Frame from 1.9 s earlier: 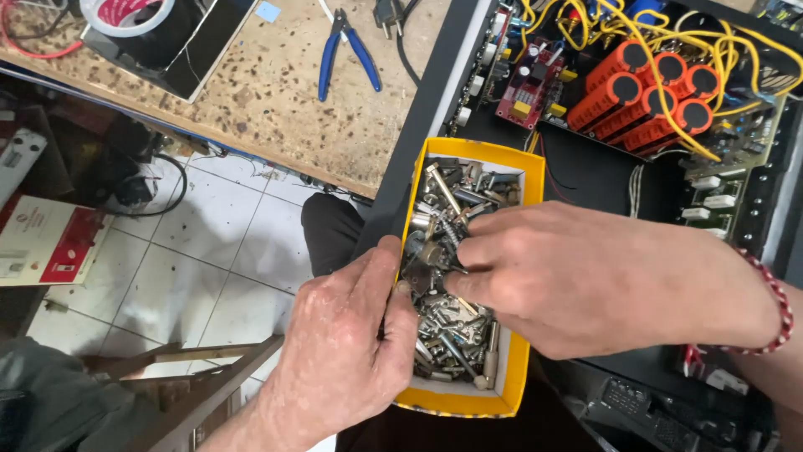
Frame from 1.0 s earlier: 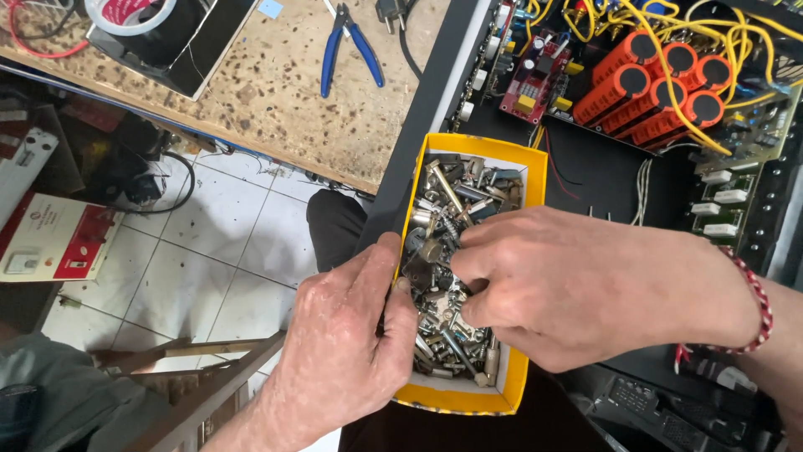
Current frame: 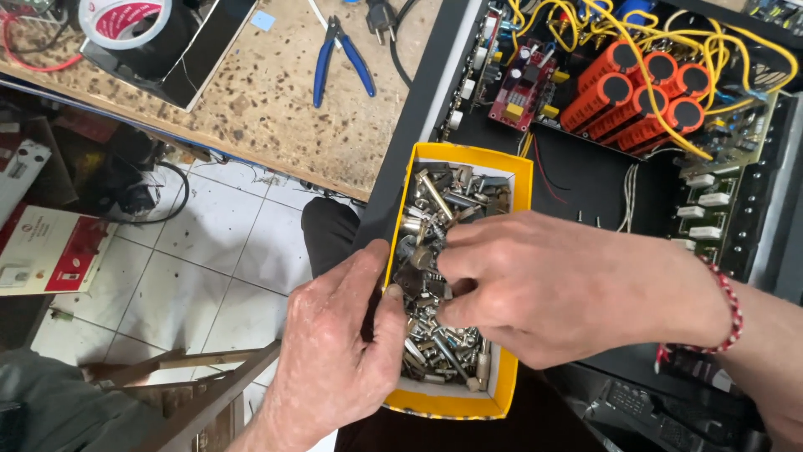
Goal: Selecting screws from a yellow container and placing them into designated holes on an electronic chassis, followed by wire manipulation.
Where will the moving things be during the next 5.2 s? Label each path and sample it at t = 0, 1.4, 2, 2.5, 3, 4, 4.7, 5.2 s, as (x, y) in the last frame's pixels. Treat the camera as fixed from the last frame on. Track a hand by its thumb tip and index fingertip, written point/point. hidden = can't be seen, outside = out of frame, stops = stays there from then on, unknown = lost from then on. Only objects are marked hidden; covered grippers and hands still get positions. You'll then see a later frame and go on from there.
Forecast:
left hand: (387, 291)/(394, 258) (386, 294)/(391, 258) (386, 292)/(390, 254) (377, 297)/(389, 270) (382, 292)/(390, 264) (384, 290)/(395, 257) (383, 271)/(377, 297) (383, 328)/(374, 334)
right hand: (479, 296)/(505, 318) (481, 317)/(437, 339) (507, 304)/(524, 340) (491, 324)/(523, 344) (498, 307)/(516, 334) (469, 304)/(438, 319) (479, 315)/(508, 333) (478, 273)/(472, 272)

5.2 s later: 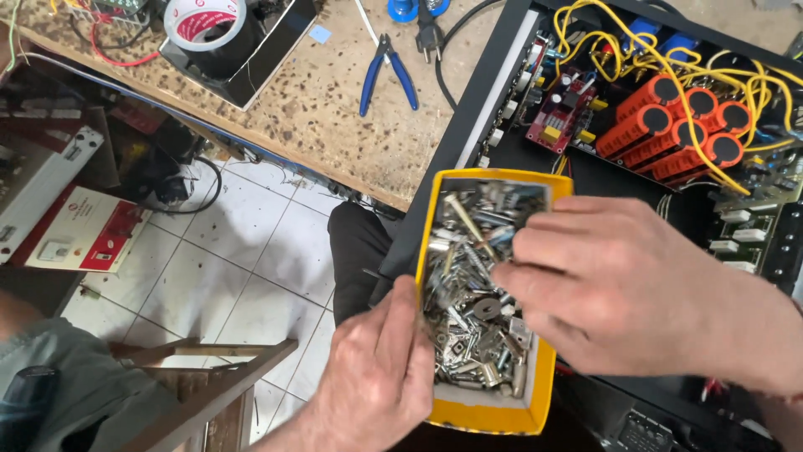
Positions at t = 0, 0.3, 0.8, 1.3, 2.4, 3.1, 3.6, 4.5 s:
yellow container of screws: (488, 299) (473, 293) (470, 295) (473, 294) (471, 293) (471, 293) (470, 294) (475, 305)
left hand: (417, 325)/(408, 330) (416, 328)/(404, 341) (418, 332)/(406, 339) (417, 324)/(409, 345) (419, 330)/(409, 342) (421, 333)/(411, 345) (421, 337)/(411, 341) (417, 325)/(418, 280)
right hand: (515, 280)/(509, 279) (475, 380)/(466, 333) (506, 356)/(499, 331) (532, 286)/(522, 294) (545, 370)/(551, 397) (511, 361)/(506, 344) (485, 393)/(489, 362) (509, 313)/(494, 304)

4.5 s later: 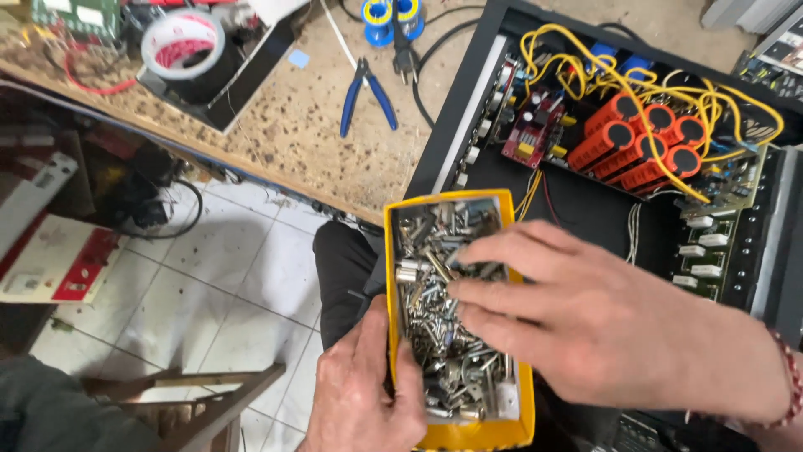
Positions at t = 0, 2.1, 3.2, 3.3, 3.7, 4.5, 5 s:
yellow container of screws: (458, 319) (295, 81) (455, 208) (503, 244) (534, 297) (548, 292) (542, 286)
left hand: (403, 342)/(402, 297) (263, 93)/(266, 80) (401, 183)/(417, 169) (458, 206)/(479, 198) (532, 244)/(533, 252) (489, 231)/(547, 253) (525, 228)/(517, 250)
right hand: (490, 325)/(475, 318) (671, 180)/(672, 154) (669, 225)/(675, 206) (716, 240)/(737, 164) (645, 260)/(610, 212) (509, 302)/(500, 286) (523, 323)/(509, 288)

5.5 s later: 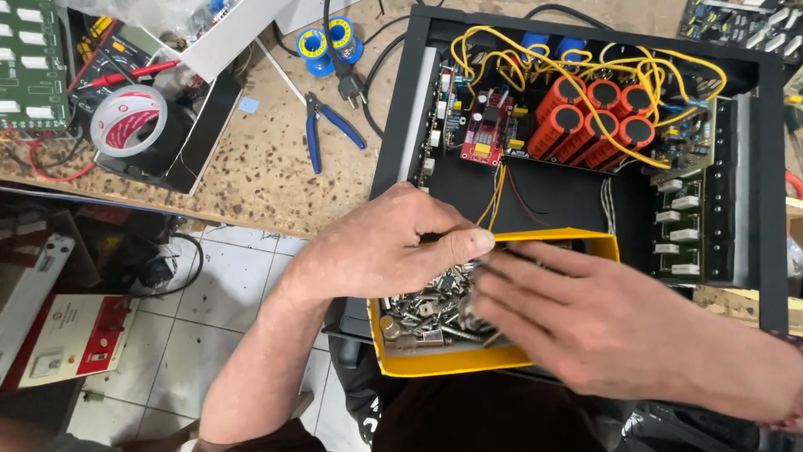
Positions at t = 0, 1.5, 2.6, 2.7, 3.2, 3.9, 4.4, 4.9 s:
yellow container of screws: (492, 301) (479, 298) (478, 301) (478, 302) (470, 293) (479, 293) (466, 295) (466, 296)
left hand: (493, 240)/(436, 272) (485, 196)/(404, 255) (488, 201)/(402, 253) (488, 203)/(403, 255) (469, 205)/(387, 249) (463, 217)/(393, 256) (462, 209)/(393, 264) (460, 209)/(393, 258)
right hand: (515, 339)/(476, 301) (447, 272)/(462, 283) (448, 269)/(463, 280) (446, 269)/(462, 282) (501, 267)/(518, 296) (599, 151)/(588, 163) (468, 288)/(447, 261) (462, 269)/(441, 270)

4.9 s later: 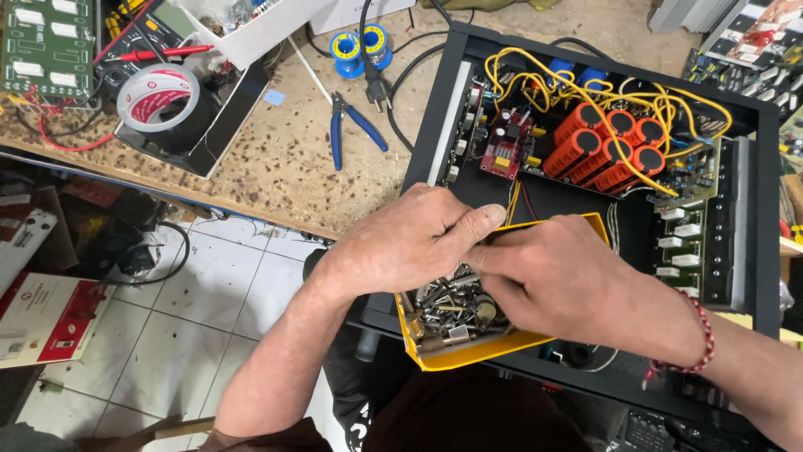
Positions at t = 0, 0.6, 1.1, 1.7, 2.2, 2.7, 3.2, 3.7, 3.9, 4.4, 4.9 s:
left hand: (502, 208)/(430, 251) (503, 207)/(427, 251) (500, 207)/(428, 253) (488, 198)/(439, 267) (492, 193)/(442, 261) (489, 204)/(429, 250) (475, 226)/(426, 265) (491, 225)/(426, 262) (493, 227)/(448, 271) (492, 220)/(422, 259) (490, 219)/(422, 255)
right hand: (489, 269)/(467, 269) (472, 265)/(478, 280) (470, 254)/(478, 274) (458, 265)/(478, 267) (452, 262)/(470, 260) (519, 269)/(525, 267) (574, 274)/(570, 274) (557, 318)/(511, 273) (501, 326)/(455, 262) (501, 320)/(456, 272) (496, 301)/(454, 266)

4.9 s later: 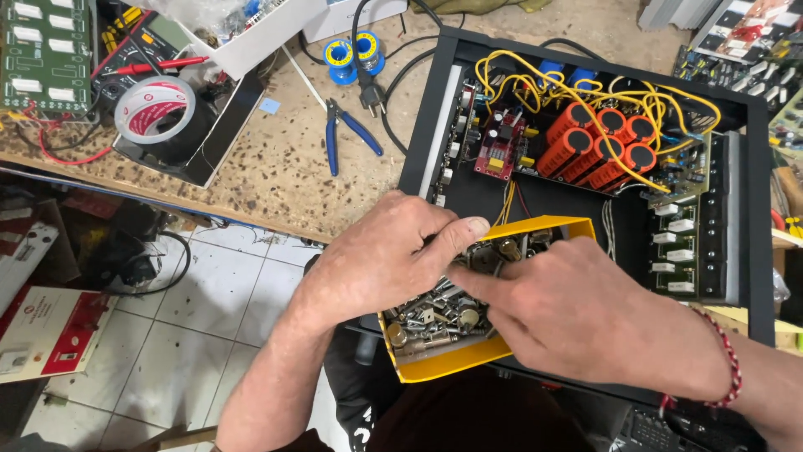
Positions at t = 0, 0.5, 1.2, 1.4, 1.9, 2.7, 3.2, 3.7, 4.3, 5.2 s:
yellow container of screws: (488, 296) (482, 290) (486, 293) (488, 293) (493, 294) (476, 279) (485, 286) (474, 280) (473, 282) (482, 284)
small metal screw: hidden hidden hidden hidden hidden (600, 245) (591, 264) hidden hidden hidden
left hand: (484, 222)/(418, 259) (480, 213)/(415, 258) (486, 214)/(420, 264) (489, 214)/(426, 264) (490, 213)/(426, 261) (456, 229)/(432, 265) (470, 237)/(457, 261) (452, 236)/(453, 245) (451, 236)/(453, 247) (468, 225)/(411, 260)
right hand: (493, 302)/(451, 269) (471, 264)/(471, 272) (452, 261)/(471, 280) (444, 259)/(461, 274) (466, 267)/(478, 279) (613, 237)/(599, 245) (605, 253)/(582, 271) (574, 248)/(575, 255) (581, 246)/(550, 236) (470, 258)/(478, 274)

